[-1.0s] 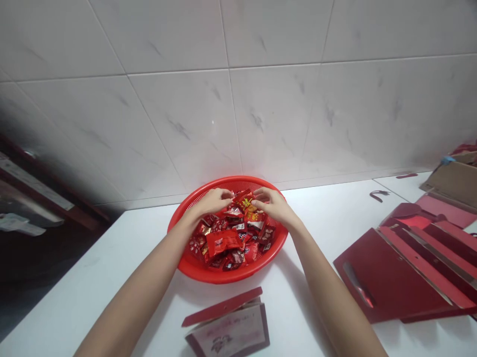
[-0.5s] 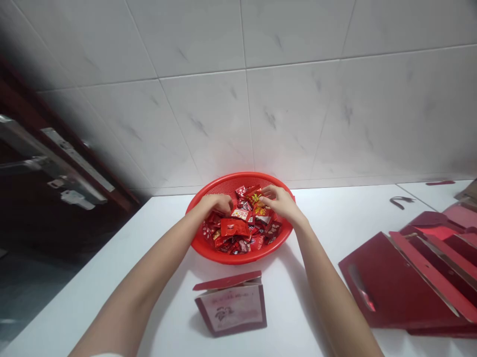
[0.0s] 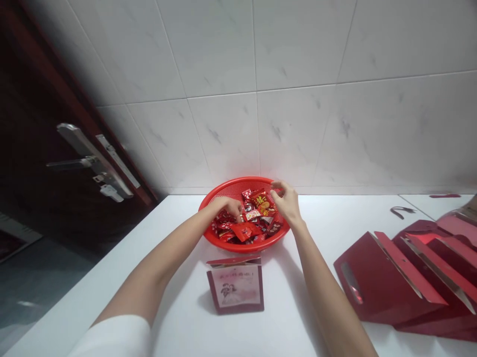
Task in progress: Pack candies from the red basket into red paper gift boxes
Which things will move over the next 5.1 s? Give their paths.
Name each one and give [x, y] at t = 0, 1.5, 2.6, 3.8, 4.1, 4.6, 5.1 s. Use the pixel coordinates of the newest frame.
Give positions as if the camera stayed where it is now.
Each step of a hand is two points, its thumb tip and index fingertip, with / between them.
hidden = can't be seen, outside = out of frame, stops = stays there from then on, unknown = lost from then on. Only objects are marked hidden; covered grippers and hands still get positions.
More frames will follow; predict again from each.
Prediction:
handful of red wrapped candies: hidden [262, 216] [272, 208] [270, 211] [262, 207] [269, 209] [269, 206]
pale orange candy packet: hidden hidden hidden [220, 221] [220, 221] [220, 221] [230, 210]
left hand: [241, 228]/[239, 222] [237, 221]/[242, 204] [264, 215]/[274, 199] [248, 202]/[244, 206] [259, 198]/[258, 203] [227, 208]/[232, 203] [230, 212]/[234, 200]
right hand: [270, 191]/[266, 185] [259, 218]/[256, 212] [267, 197]/[272, 199] [263, 207]/[260, 200] [252, 207]/[257, 197] [260, 205]/[260, 200] [261, 205]/[261, 201]

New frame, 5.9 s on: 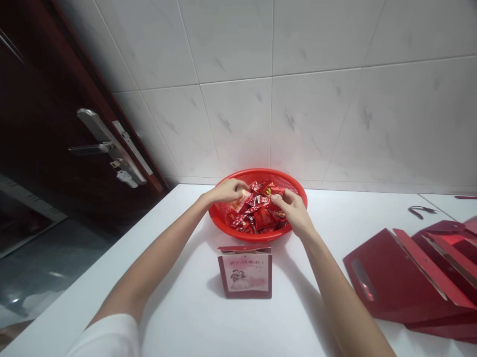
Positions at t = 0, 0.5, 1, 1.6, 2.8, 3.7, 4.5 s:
left hand: [240, 195]/[250, 190] [247, 196]/[254, 194] [261, 197]/[255, 193] [249, 196]/[255, 186] [275, 188]/[273, 184] [255, 193]/[243, 188] [256, 195]/[271, 189]
right hand: [270, 195]/[269, 192] [275, 190]/[275, 191] [275, 190]/[274, 189] [274, 193]/[275, 190] [270, 195]/[270, 189] [277, 188]/[277, 188] [279, 185]/[278, 188]

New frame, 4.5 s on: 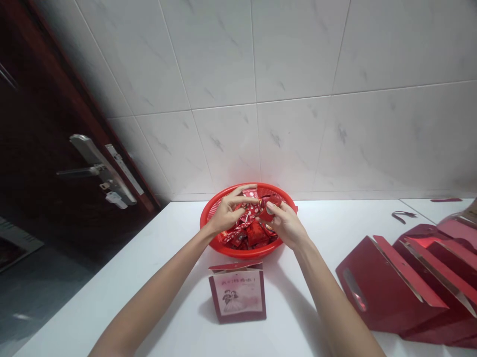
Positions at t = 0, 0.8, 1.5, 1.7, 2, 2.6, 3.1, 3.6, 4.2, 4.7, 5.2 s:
handful of red wrapped candies: [270, 206] [267, 205] [274, 202] [277, 201] [279, 201] [279, 200] [279, 201] [279, 200] [276, 200] stops
white and green candy packet: hidden hidden hidden hidden [258, 207] [255, 206] [240, 208] [239, 210] stops
left hand: [246, 212]/[260, 205] [262, 203]/[261, 200] [248, 212]/[249, 205] [253, 213]/[255, 210] [256, 208]/[259, 207] [256, 207]/[257, 202] [239, 203]/[244, 202] unknown
right hand: [266, 201]/[266, 203] [263, 204]/[262, 200] [273, 200]/[275, 199] [274, 199]/[277, 198] [277, 198]/[280, 197] [277, 198]/[280, 197] [277, 199]/[280, 197] [277, 198]/[279, 195] stops

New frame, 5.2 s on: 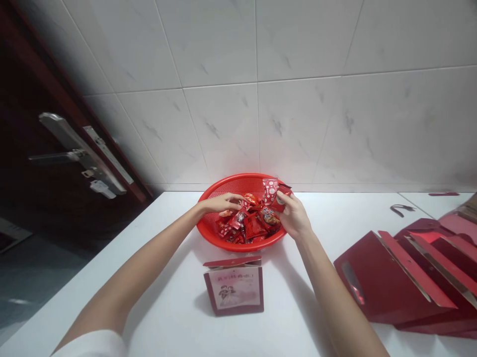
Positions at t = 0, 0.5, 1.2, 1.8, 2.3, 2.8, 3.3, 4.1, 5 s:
red gift box with pink picture panel: [235, 287] [235, 287] [235, 287] [235, 287] [235, 287] [235, 287] [235, 287] [237, 286] [237, 337]
handful of red wrapped candies: [274, 192] [273, 195] [272, 194] [270, 195] [270, 197] [271, 197] [262, 201] [263, 215] [239, 353]
red candy packet with white dots: [240, 213] [244, 196] hidden hidden hidden hidden hidden hidden hidden
left hand: [242, 210]/[250, 206] [245, 195]/[250, 194] [223, 234]/[241, 228] [228, 209]/[239, 199] [216, 224]/[223, 223] [224, 220]/[231, 213] [244, 202]/[244, 193] [219, 282]/[233, 271] outside/[243, 309]
right hand: [275, 191]/[276, 188] [273, 193]/[274, 191] [272, 193]/[277, 196] [271, 194]/[273, 194] [271, 195]/[273, 193] [272, 195]/[274, 194] [261, 199]/[261, 196] [264, 217]/[261, 209] outside

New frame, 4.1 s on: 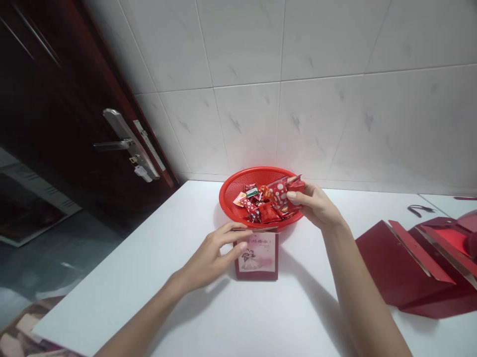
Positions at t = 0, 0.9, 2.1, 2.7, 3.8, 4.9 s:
red gift box with pink picture panel: [256, 254] [260, 283] [258, 281] [260, 277] [265, 265] [267, 267]
handful of red wrapped candies: [284, 193] [267, 278] [252, 283] [256, 279] hidden hidden
left hand: [246, 243]/[256, 238] [255, 304]/[265, 263] [256, 304]/[266, 262] [261, 295]/[268, 255] [253, 262]/[259, 242] [259, 254]/[257, 244]
right hand: [285, 193]/[282, 189] [261, 297]/[262, 301] [265, 284]/[261, 279] [259, 275]/[266, 265] [285, 268]/[286, 228] [292, 258]/[284, 256]

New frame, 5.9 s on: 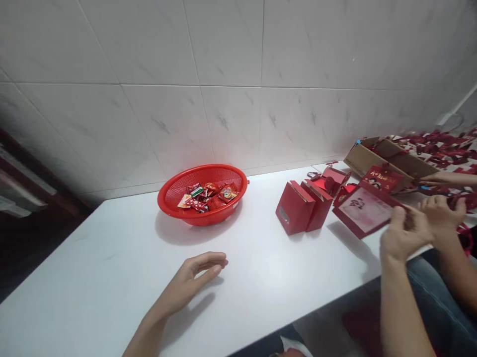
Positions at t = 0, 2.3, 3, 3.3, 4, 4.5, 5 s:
red gift box with cartoon couple and cream flaps: hidden hidden hidden [2, 345] [213, 240] [213, 252] [210, 251]

